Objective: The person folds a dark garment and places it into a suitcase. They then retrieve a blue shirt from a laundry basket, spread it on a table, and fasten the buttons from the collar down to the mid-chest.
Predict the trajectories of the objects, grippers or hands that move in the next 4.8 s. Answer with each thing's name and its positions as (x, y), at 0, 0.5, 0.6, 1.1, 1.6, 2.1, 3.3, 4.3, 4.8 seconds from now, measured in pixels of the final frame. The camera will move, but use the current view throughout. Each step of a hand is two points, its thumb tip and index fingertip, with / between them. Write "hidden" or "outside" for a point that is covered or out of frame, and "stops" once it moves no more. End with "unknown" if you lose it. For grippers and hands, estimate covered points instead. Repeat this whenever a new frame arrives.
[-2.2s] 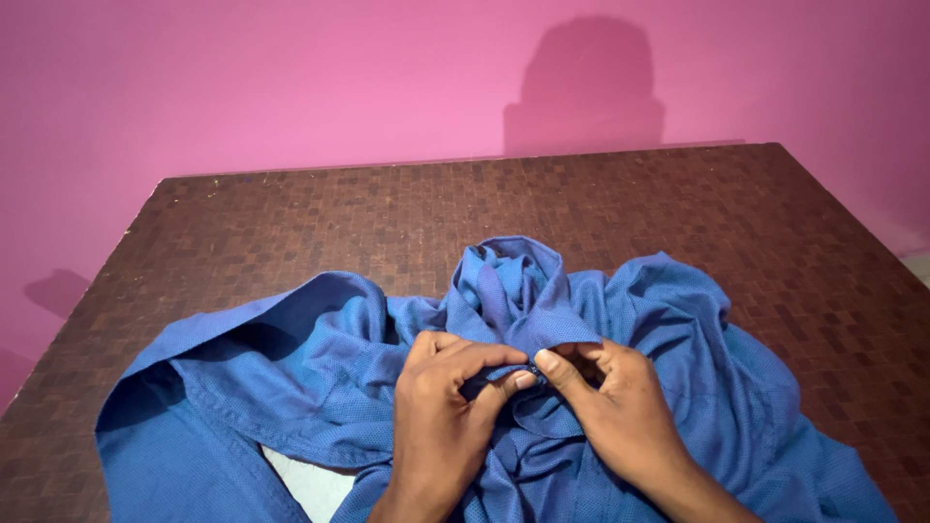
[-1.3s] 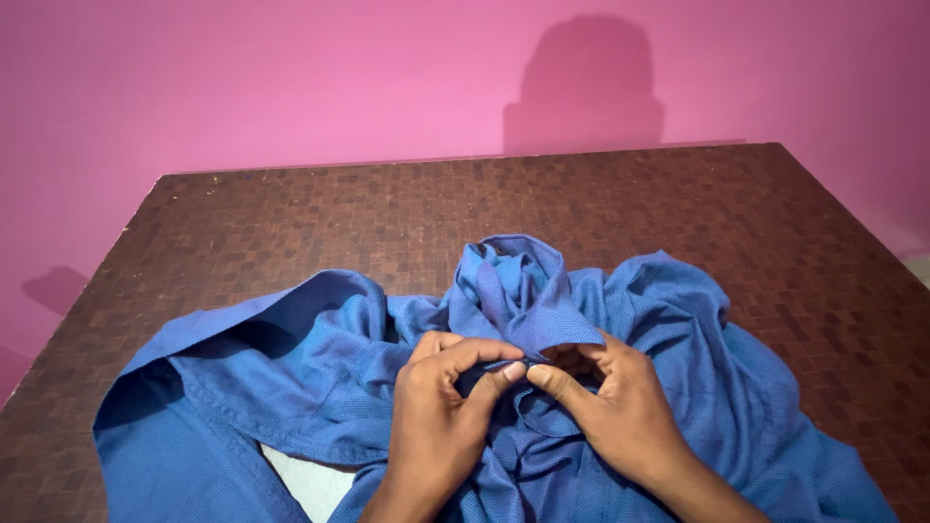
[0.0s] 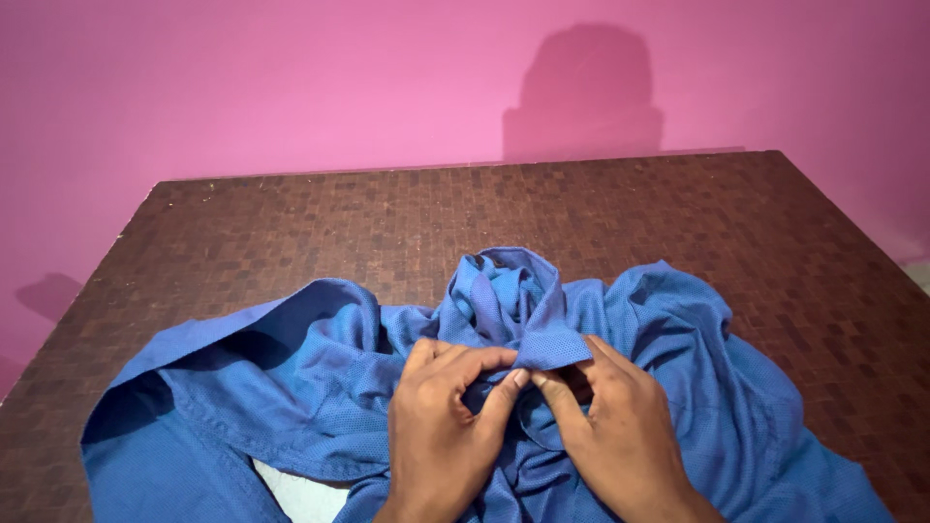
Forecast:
blue button-up shirt: (526, 429) (523, 430) (524, 435) (525, 437) (522, 432) (522, 433) (533, 433) (539, 439) (541, 441)
left hand: (521, 376)/(512, 359) (518, 371)/(509, 351) (518, 371)/(509, 352) (518, 371)/(512, 354) (516, 365)/(510, 347) (511, 369)/(509, 343) (494, 377)/(526, 329) (529, 368)/(519, 347) (535, 376)/(528, 360)
right hand: (541, 376)/(545, 356) (538, 373)/(541, 351) (538, 373)/(541, 349) (542, 364)/(543, 343) (542, 361)/(548, 347) (534, 380)/(534, 352) (596, 370)/(574, 359) (578, 369)/(595, 363) (572, 398)/(576, 371)

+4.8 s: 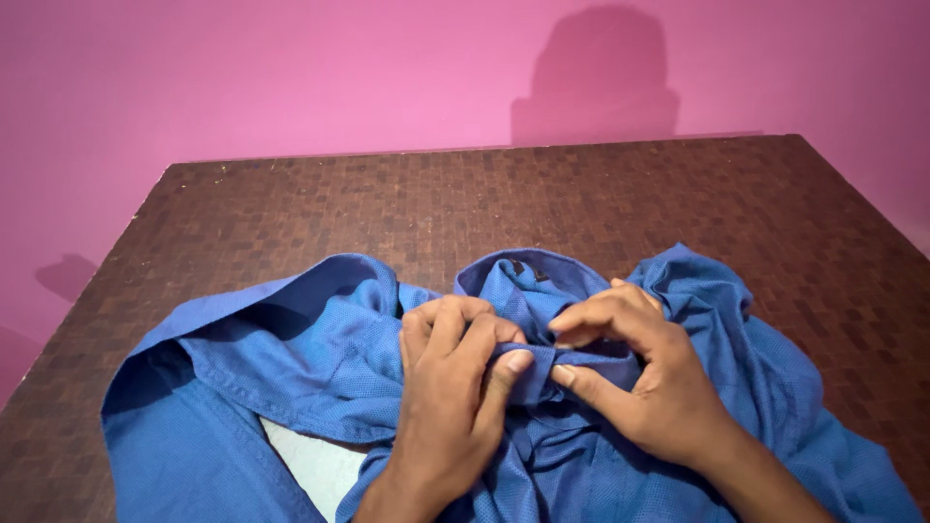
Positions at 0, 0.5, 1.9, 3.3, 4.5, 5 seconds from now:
left hand: (523, 354)/(517, 339) (527, 360)/(502, 328) (509, 363)/(501, 357) (514, 353)/(505, 345) (509, 352)/(503, 340) (510, 354)/(500, 339)
right hand: (560, 377)/(565, 351) (562, 337)/(565, 317) (523, 370)/(534, 346) (544, 347)/(547, 343) (541, 348)/(534, 343) (543, 347)/(533, 342)

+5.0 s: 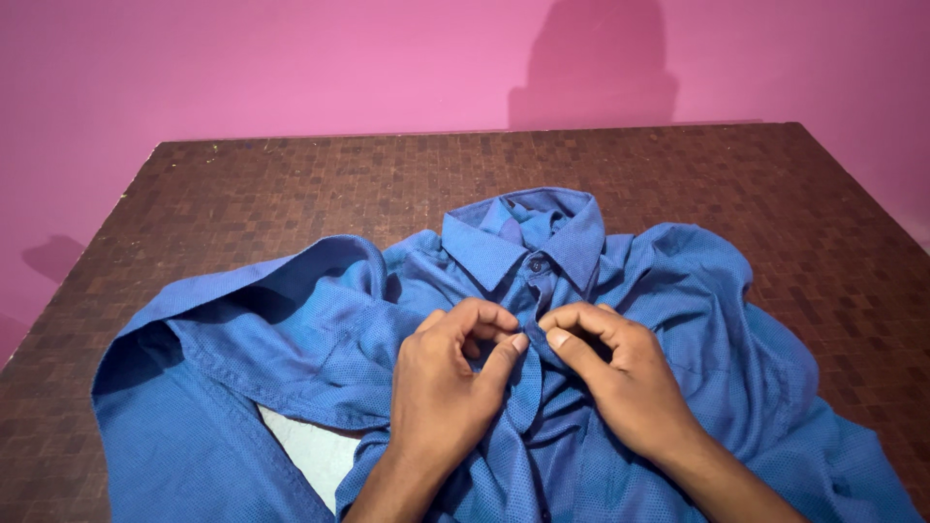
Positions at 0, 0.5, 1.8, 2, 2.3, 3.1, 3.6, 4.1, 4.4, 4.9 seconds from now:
left hand: (522, 342)/(511, 327) (520, 341)/(512, 328) (533, 340)/(514, 346) (534, 339)/(518, 344) (533, 339)/(519, 338) (494, 312)/(490, 311) (519, 337)/(489, 309) (534, 363)/(519, 341) (538, 356)/(522, 339) (536, 340)/(526, 324)
right hand: (555, 336)/(543, 331) (548, 346)/(540, 338) (552, 345)/(555, 344) (554, 342)/(555, 342) (554, 334)/(553, 339) (548, 357)/(556, 335) (555, 327)/(559, 313) (562, 330)/(581, 335) (565, 312)/(572, 319) (557, 330)/(551, 319)

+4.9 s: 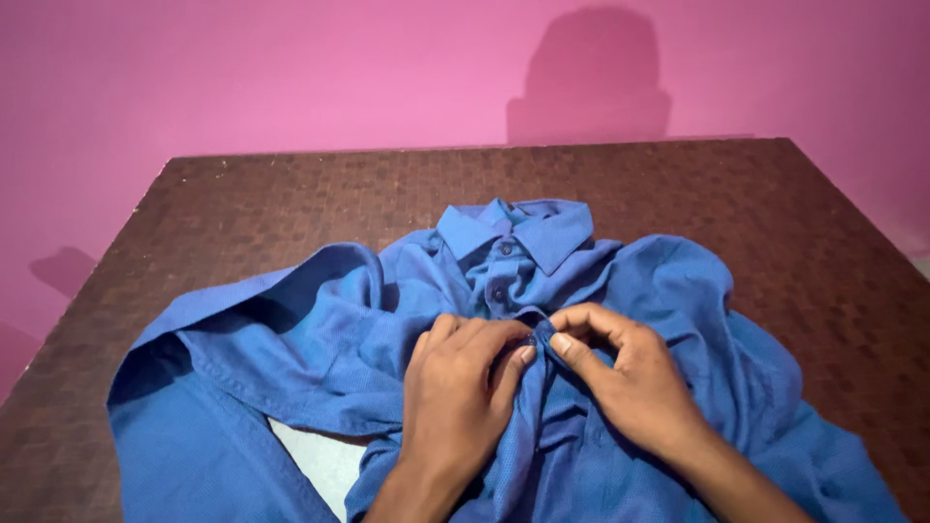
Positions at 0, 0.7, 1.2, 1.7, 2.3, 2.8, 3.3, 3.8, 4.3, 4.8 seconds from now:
blue button-up shirt: (529, 405) (531, 404) (530, 405) (530, 405) (526, 404) (526, 406) (526, 403) (525, 404) (500, 400) (504, 394)
left hand: (533, 353)/(523, 338) (535, 357)/(522, 343) (531, 359)/(525, 350) (530, 354)/(519, 351) (533, 350)/(521, 355) (528, 346)/(509, 359) (528, 344)/(512, 350) (523, 338)/(510, 344) (440, 297)/(445, 312) (477, 358)/(485, 320)
right hand: (554, 344)/(549, 333) (550, 348)/(548, 334) (558, 349)/(544, 345) (546, 354)/(548, 343) (542, 362)/(555, 349) (541, 360)/(547, 347) (547, 351)/(552, 347) (555, 341)/(551, 351) (532, 367)/(530, 340) (560, 337)/(545, 335)

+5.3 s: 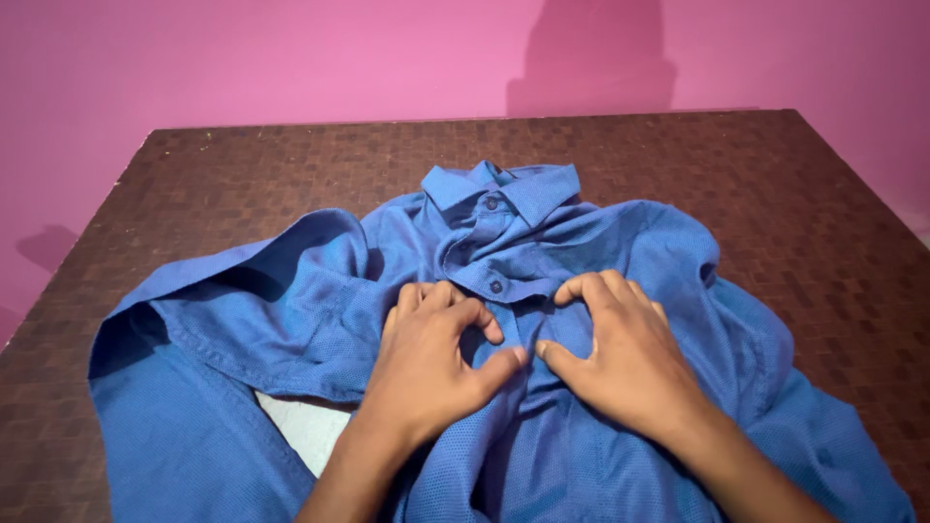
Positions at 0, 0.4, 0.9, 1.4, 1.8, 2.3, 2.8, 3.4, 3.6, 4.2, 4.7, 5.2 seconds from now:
left hand: (511, 364)/(488, 340) (507, 384)/(496, 355) (507, 397)/(499, 359) (505, 389)/(499, 363) (506, 393)/(501, 365) (508, 376)/(499, 352) (517, 354)/(508, 337) (529, 347)/(522, 331) (526, 344)/(520, 331) (525, 339)/(518, 333) (522, 340)/(514, 328) (527, 340)/(510, 330)
right hand: (544, 350)/(564, 297) (582, 329)/(574, 305) (545, 343)/(542, 326) (530, 355)/(537, 346) (540, 335)/(537, 332) (529, 352)/(530, 354) (559, 318)/(555, 321) (542, 335)/(544, 331) (544, 337)/(539, 328) (547, 338)/(538, 328) (546, 336)/(539, 326) (531, 353)/(535, 340)

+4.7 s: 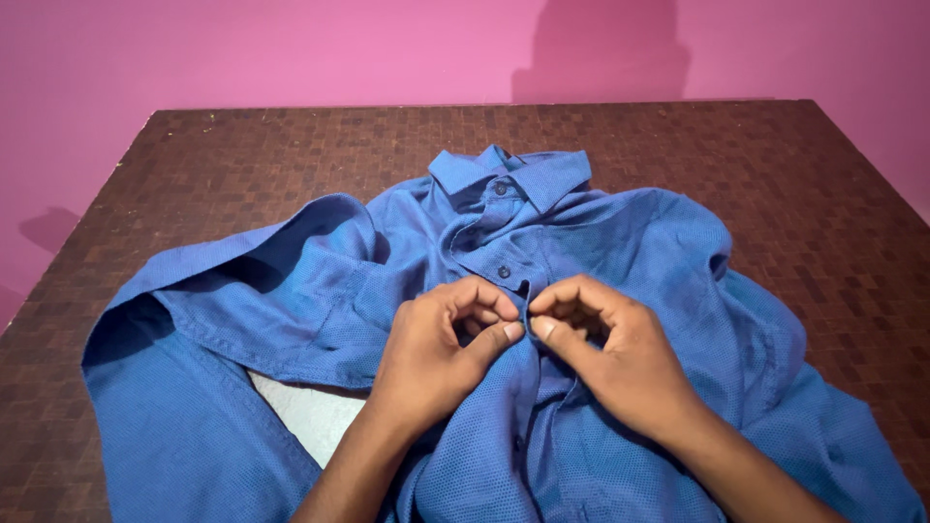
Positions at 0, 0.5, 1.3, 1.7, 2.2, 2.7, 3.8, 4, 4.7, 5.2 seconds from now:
blue button-up shirt: (520, 363) (518, 369) (518, 365) (519, 368) (522, 368) (527, 367) (538, 378) (530, 363) stops
left hand: (518, 331)/(509, 319) (522, 331)/(506, 320) (518, 331)/(505, 311) (521, 331)/(505, 317) (526, 332)/(511, 328) (532, 329)/(511, 327) (521, 352)/(510, 326) (508, 367)/(511, 340) (526, 352)/(513, 340) (524, 363)/(512, 340)
right hand: (542, 327)/(535, 317) (526, 344)/(531, 331) (531, 340)/(540, 328) (535, 339)/(544, 332) (540, 334)/(547, 333) (552, 327)/(555, 335) (543, 326)/(531, 263) (553, 309)/(546, 270) (555, 357)/(569, 336) (551, 356)/(569, 337)

